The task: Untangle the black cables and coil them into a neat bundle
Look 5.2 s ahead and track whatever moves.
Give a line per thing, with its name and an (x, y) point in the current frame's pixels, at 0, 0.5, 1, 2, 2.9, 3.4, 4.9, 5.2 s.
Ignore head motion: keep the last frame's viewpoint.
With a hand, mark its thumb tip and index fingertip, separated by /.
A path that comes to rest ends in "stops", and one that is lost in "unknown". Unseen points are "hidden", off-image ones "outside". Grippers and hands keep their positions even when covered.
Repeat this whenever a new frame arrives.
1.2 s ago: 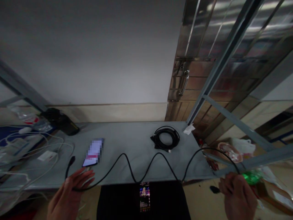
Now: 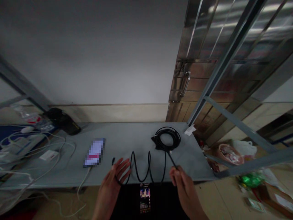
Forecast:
black cable: (145, 168) (139, 163) (132, 164) (126, 150) (126, 147) stops
left hand: (115, 165)/(122, 161) (135, 155)/(140, 152) unknown
right hand: (176, 172)/(171, 175) (146, 171)/(143, 167) (134, 182)/(135, 180) (161, 150)/(162, 142) (165, 147)/(165, 147) (167, 140)/(167, 142) (172, 131)/(172, 134) (167, 134)/(166, 137)

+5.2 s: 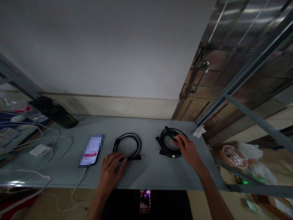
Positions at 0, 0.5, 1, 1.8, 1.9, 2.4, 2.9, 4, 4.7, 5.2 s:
black cable: (174, 141) (176, 140) (174, 145) (178, 142) (179, 142) (186, 143) (181, 151) (172, 152) (181, 161) (186, 165)
left hand: (124, 160)/(125, 156) (125, 159)/(124, 156) (124, 160)/(124, 156) (124, 159)/(124, 156) (124, 159)/(124, 156) (123, 159)/(124, 156) (161, 150)/(155, 133) (166, 140)/(167, 137) (170, 154)/(173, 149) (156, 171)/(156, 157)
right hand: (177, 137)/(175, 139) (181, 137)/(178, 140) (175, 137)/(176, 134) (180, 129)/(182, 131) (182, 129)/(183, 130) (194, 130)/(193, 129) (190, 138)/(191, 137) (180, 144)/(174, 141) (202, 150)/(196, 147) (210, 153)/(206, 160)

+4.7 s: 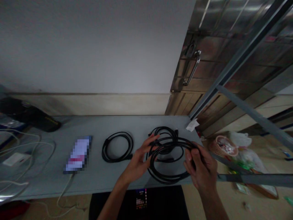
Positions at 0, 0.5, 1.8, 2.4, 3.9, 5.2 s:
black cable: (170, 160) (175, 164) (151, 188) (145, 180) (139, 189) (146, 189)
left hand: (158, 154)/(162, 148) (144, 173)/(144, 157) (144, 218)/(143, 189) (30, 215)/(54, 183) (10, 213)/(34, 190) (40, 196)/(48, 187)
right hand: (191, 148)/(186, 144) (199, 150)/(196, 156) (154, 197)/(150, 199) (212, 182)/(206, 180) (204, 186)/(196, 178) (238, 186)/(221, 179)

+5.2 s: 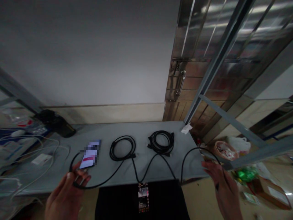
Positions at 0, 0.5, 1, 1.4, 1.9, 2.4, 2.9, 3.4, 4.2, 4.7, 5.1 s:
black cable: (146, 169) (147, 169) (150, 171) (146, 173) (147, 172) (137, 173) (142, 158) (139, 156) (136, 160) (126, 143) (127, 146)
left hand: (76, 170)/(78, 167) (66, 173)/(70, 168) (123, 176)/(127, 172) (141, 169)/(145, 164) (138, 163)/(144, 161) (132, 164)/(137, 158) (135, 172)/(127, 152) (134, 156)/(133, 156) (127, 161)/(130, 176) (124, 155)/(125, 152) (125, 157)/(126, 153)
right hand: (216, 167)/(207, 166) (226, 169)/(220, 168) (178, 170)/(170, 171) (154, 184)/(150, 179) (139, 199)/(148, 172) (143, 191)/(137, 174) (146, 162)/(147, 163) (143, 156)/(149, 161) (141, 161)/(148, 165) (135, 153)/(135, 149) (132, 157)/(133, 149)

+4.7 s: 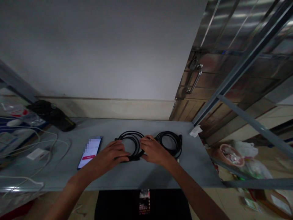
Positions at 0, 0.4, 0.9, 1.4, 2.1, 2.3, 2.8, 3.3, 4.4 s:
black cable: hidden hidden hidden (171, 140) (177, 159) (160, 175) (158, 183) (163, 174) (158, 181)
left hand: (129, 160)/(129, 156) (128, 158)/(129, 153) (132, 158)/(132, 154) (130, 172)/(132, 165) (146, 198)/(145, 173) (153, 197)/(152, 171) (148, 188)/(146, 172) (125, 187)/(124, 172) (59, 186)/(59, 180)
right hand: (140, 155)/(140, 151) (136, 159)/(137, 150) (165, 156)/(166, 150) (171, 147)/(170, 150) (190, 163)/(182, 169) (170, 175)/(164, 180) (171, 188)/(161, 191) (195, 180)/(193, 190) (247, 190)/(235, 191)

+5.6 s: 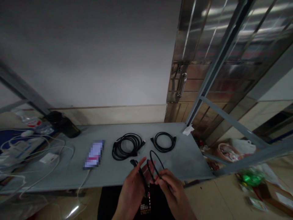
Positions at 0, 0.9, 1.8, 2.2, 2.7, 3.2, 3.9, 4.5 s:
black cable: (149, 171) (141, 160) (129, 143) stops
black cable: (164, 142) (164, 142) (164, 142) (164, 142) (164, 147) (152, 164) (148, 166) (151, 161)
left hand: (142, 163)/(146, 158) (134, 153)/(136, 153) (129, 148)/(131, 144) (132, 154)/(133, 150) (137, 167)/(140, 163) (148, 170)/(151, 164) (119, 169)/(122, 162) (82, 169)/(84, 166)
right hand: (159, 180)/(155, 186) (133, 189)/(137, 181) (132, 155)/(131, 152) (149, 148)/(152, 141) (158, 155)/(159, 156) (154, 173)/(153, 163) (180, 165)/(173, 167) (227, 168)/(221, 173)

